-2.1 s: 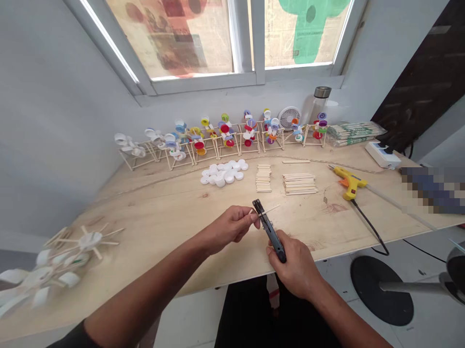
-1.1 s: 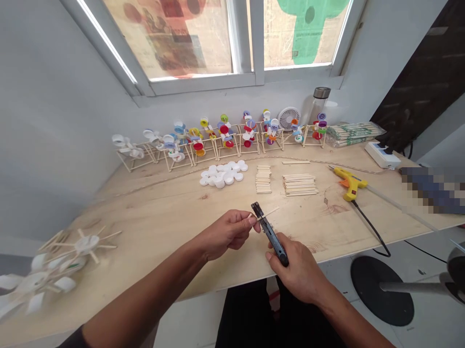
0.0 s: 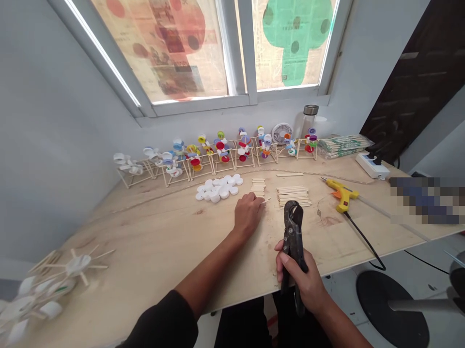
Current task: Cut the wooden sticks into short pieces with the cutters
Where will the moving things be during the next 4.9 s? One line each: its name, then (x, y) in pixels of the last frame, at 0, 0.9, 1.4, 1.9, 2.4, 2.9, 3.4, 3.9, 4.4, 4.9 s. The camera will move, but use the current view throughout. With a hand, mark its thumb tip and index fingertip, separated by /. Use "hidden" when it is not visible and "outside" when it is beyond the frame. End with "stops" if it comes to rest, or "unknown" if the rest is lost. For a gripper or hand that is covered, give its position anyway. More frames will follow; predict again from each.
black cutters: (293, 246) (293, 245) (292, 245) (293, 245) (292, 246) (311, 247) (315, 244) (317, 245) (305, 240) (305, 241)
thin wooden stick: hidden hidden hidden hidden hidden hidden (289, 205) (287, 228) (284, 259) (281, 256)
short wooden stick piece: hidden hidden hidden hidden hidden hidden hidden (274, 227) (270, 257) (266, 252)
left hand: (263, 205)/(264, 204) (257, 200)/(258, 203) (257, 204)/(262, 202) (244, 202)/(246, 200) (248, 203)/(251, 202) (269, 215)/(269, 215) (289, 213)/(289, 209) (287, 231)/(282, 239) (288, 264)/(281, 271) (279, 252)/(281, 270)
right hand: (282, 254)/(278, 252) (283, 252)/(279, 251) (282, 253)/(278, 251) (283, 253)/(278, 251) (282, 255)/(278, 253) (299, 252)/(293, 245) (304, 252)/(296, 243) (305, 251)/(297, 242) (288, 248)/(291, 246) (286, 247)/(289, 249)

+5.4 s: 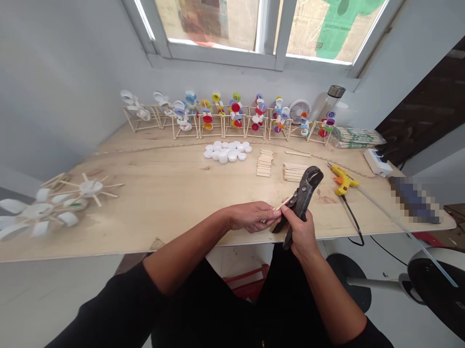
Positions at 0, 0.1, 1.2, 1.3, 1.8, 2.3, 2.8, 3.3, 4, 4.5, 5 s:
thin wooden stick: (278, 208) (278, 205) (284, 203) (285, 205) (275, 202) (278, 206) (278, 200) (275, 197) (276, 191) stops
short wooden stick piece: (264, 221) hidden hidden hidden (266, 193) (272, 199) (275, 200) (273, 201) (278, 204) stops
left hand: (284, 211)/(269, 226) (284, 210)/(267, 222) (280, 216)/(274, 222) (280, 219)/(273, 222) (277, 195)/(271, 205) (285, 200)/(273, 215) (281, 197)/(277, 213) (282, 197)/(278, 209) (285, 198)/(283, 207) stops

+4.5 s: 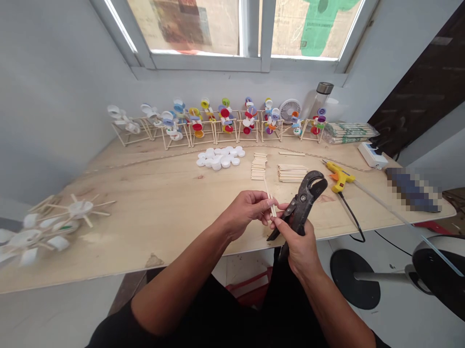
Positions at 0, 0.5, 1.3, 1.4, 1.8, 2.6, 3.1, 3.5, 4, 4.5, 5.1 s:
black cutters: (300, 209) (298, 209) (299, 219) (305, 214) (305, 206) (305, 201) (307, 202) (308, 203) (306, 205) (301, 221) (282, 222)
thin wooden stick: (270, 198) (270, 197) (268, 199) (269, 206) (279, 215) (284, 209) (286, 211) (286, 212) (285, 211) (267, 196) (272, 197)
short wooden stick piece: (272, 210) (272, 210) (265, 210) (265, 216) (275, 223) (275, 218) (275, 219) (275, 218) (274, 218) (256, 208) (256, 206)
left hand: (280, 202)/(275, 213) (281, 203)/(275, 214) (278, 212)/(266, 220) (279, 220)/(268, 227) (281, 231)/(271, 238) (280, 222)/(273, 230) (281, 222)/(276, 229) (279, 221)/(277, 228) (276, 220)/(276, 227) (269, 209)/(262, 214) (268, 209)/(263, 213)
right hand: (277, 218)/(281, 208) (276, 218)/(280, 208) (282, 227)/(282, 217) (287, 221)/(288, 212) (282, 218)/(287, 206) (281, 213)/(286, 203) (283, 214)/(288, 204) (284, 214)/(289, 204) (283, 213)/(289, 204) (287, 234)/(285, 223) (272, 243)/(269, 227)

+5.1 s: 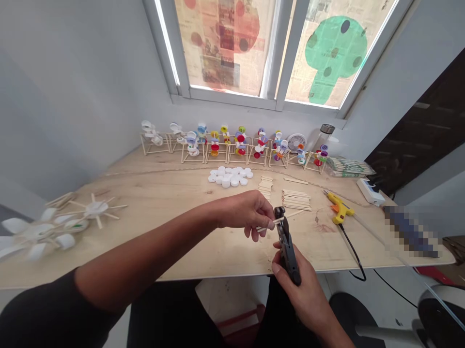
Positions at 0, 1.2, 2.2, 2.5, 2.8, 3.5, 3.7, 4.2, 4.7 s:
black cutters: (287, 246) (286, 244) (284, 241) stops
short wooden stick piece: (267, 226) (266, 227) (263, 222) (264, 220) (264, 219) (265, 217) hidden hidden hidden
left hand: (278, 230)/(273, 234) (274, 230)/(272, 234) (273, 227)/(270, 229) (273, 224)/(269, 226) (274, 223)/(270, 225) (275, 221)/(271, 223) (274, 221)/(270, 223) (273, 222)/(272, 225) (274, 224)/(273, 226)
right hand: (276, 265)/(274, 250) (274, 260)/(273, 255) (272, 258)/(272, 257) (273, 255)/(272, 257) stops

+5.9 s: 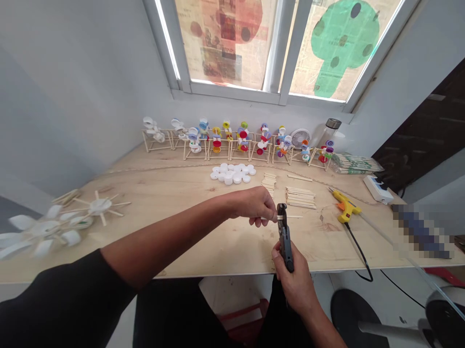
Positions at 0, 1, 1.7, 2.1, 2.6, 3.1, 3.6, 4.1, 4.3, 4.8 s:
left hand: (277, 222)/(275, 225) (276, 222)/(276, 226) (278, 223)/(278, 226) (281, 221)/(279, 227) (261, 224)/(257, 227) (284, 219)/(274, 225) (274, 221)/(275, 224) (266, 217)/(270, 217) (268, 218)/(269, 216) (268, 222)/(264, 229)

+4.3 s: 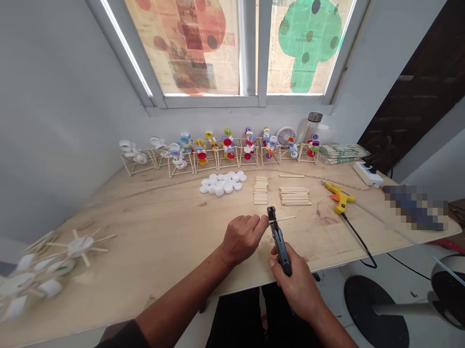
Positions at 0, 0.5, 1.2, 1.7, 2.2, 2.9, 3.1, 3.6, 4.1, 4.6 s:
left hand: (263, 225)/(265, 222) (263, 229)/(260, 237) (261, 225)/(260, 232) (261, 228)/(260, 233) (267, 225)/(263, 243) (265, 223)/(264, 238) (263, 222)/(263, 236) (263, 222)/(262, 238) (260, 228)/(258, 232) (266, 223)/(264, 238)

